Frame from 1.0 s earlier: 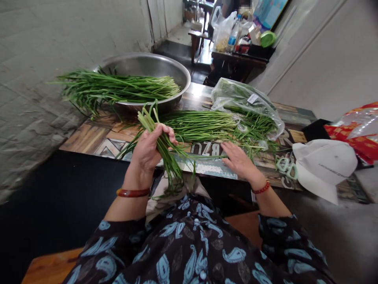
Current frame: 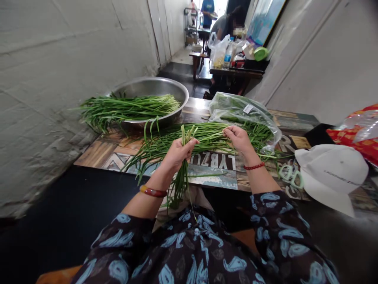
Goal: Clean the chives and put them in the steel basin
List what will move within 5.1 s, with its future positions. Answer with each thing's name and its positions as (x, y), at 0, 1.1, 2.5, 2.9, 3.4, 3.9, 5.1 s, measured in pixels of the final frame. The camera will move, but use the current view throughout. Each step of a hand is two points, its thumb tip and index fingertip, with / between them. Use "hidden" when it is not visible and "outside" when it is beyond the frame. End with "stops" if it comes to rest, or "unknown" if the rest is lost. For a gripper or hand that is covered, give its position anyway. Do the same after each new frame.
small bunch of green chives: (182, 166) (204, 148) (201, 151) (202, 151) (200, 143) (195, 142) (195, 153)
left hand: (199, 140)/(197, 144) (224, 133)/(219, 139) (222, 131)/(217, 138) (223, 131)/(219, 138) (215, 122)/(212, 131) (209, 121)/(206, 129) (216, 135)/(211, 138)
right hand: (224, 130)/(223, 132) (235, 121)/(232, 129) (219, 131)/(218, 132) (223, 127)/(223, 133) (230, 128)/(230, 134) (221, 134)/(220, 133) (219, 132)/(220, 134)

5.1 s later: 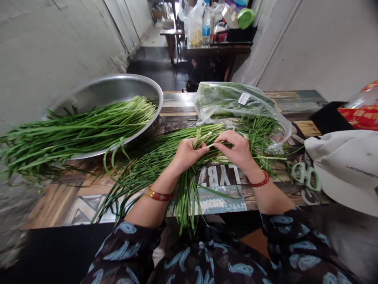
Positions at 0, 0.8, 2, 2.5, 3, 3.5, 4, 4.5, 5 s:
left hand: (210, 148)/(205, 152) (210, 149)/(207, 152) (206, 138)/(205, 141) (210, 147)/(205, 153) (212, 149)/(207, 152) stops
right hand: (214, 144)/(216, 146) (221, 141)/(221, 142) (225, 136)/(225, 140) (233, 129)/(227, 133) (216, 139)/(216, 142) (221, 139)/(220, 140) (232, 129)/(230, 133) (220, 136)/(220, 139) (210, 145)/(213, 148)

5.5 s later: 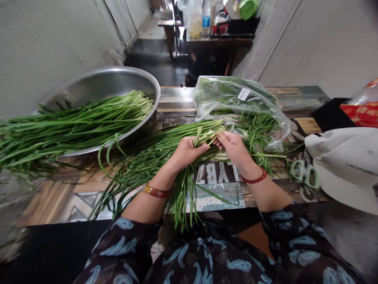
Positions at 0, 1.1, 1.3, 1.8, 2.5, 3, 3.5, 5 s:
left hand: (211, 147)/(205, 151) (209, 148)/(204, 152) (209, 149)/(202, 152) (210, 149)/(202, 154) (210, 149)/(203, 153) (212, 147)/(208, 151) (210, 146)/(202, 151) (203, 135)/(202, 140)
right hand: (216, 132)/(213, 141) (226, 127)/(225, 129) (219, 134)/(220, 133) (222, 131)/(223, 134) (218, 136)/(219, 137) (212, 139)/(211, 138) (230, 129)/(228, 138) (236, 127)/(235, 127)

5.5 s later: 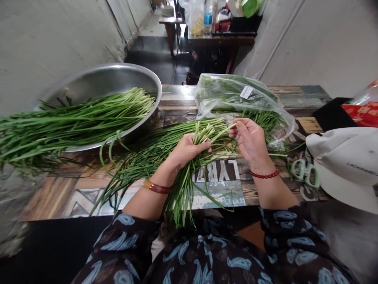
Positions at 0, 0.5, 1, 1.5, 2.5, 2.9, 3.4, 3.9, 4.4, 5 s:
small bunch of green chives: (185, 175) (186, 175) (186, 174) (185, 174) (185, 175) (185, 174) (185, 169) (186, 170) (184, 167) (183, 165)
left hand: (216, 144)/(211, 147) (217, 143)/(211, 147) (215, 141)/(210, 145) (212, 138)/(211, 140) (213, 146)/(209, 147) (213, 142)/(209, 145) (206, 131)/(205, 136) (210, 135)/(207, 143) (202, 128)/(200, 135) (195, 123)/(195, 130)
right hand: (238, 121)/(235, 124) (214, 136)/(218, 143) (226, 127)/(224, 136) (223, 132)/(222, 132) (213, 139)/(213, 141) (230, 125)/(224, 127) (224, 128)/(225, 134) (230, 126)/(229, 129) (212, 154)/(208, 152) (212, 154)/(211, 155)

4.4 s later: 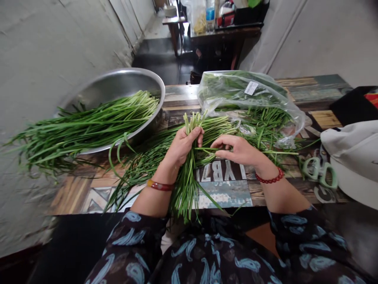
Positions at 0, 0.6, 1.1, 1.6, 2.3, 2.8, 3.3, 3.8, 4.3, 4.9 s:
small bunch of green chives: (187, 167) (186, 165) (186, 169) (90, 265) (172, 184) (187, 167) (189, 164) (185, 170) stops
left hand: (204, 127)/(203, 134) (197, 123)/(198, 130) (194, 123)/(193, 129) unknown
right hand: (216, 153)/(212, 151) (216, 153)/(216, 154) (214, 153)/(208, 149) (230, 134)/(229, 133) (218, 143)/(220, 142) (219, 126)/(214, 128) (227, 123)/(233, 105) (228, 131)/(224, 132) (217, 136)/(215, 137) (219, 132)/(220, 132)

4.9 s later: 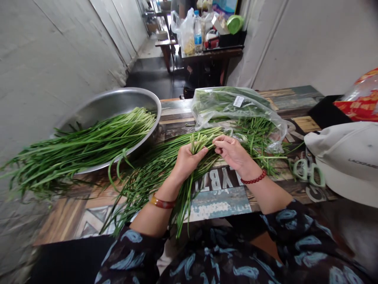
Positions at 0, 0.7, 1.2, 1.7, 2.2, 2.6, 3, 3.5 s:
small bunch of green chives: (186, 183) (185, 180) (185, 180) (191, 182) (193, 184) (193, 180) (202, 177) (220, 163)
left hand: (210, 149)/(207, 152) (206, 147)/(201, 149) (202, 142)/(204, 144) (215, 156)/(214, 159) (219, 160)/(213, 167) (212, 149)/(211, 149) (220, 141)/(217, 137) (231, 130)/(226, 135)
right hand: (214, 143)/(215, 143) (228, 135)/(226, 125) (223, 141)/(224, 147) (214, 143)/(217, 141) (219, 156)/(200, 134) (217, 142)/(206, 128) (199, 163)/(195, 156) (215, 160)/(212, 158)

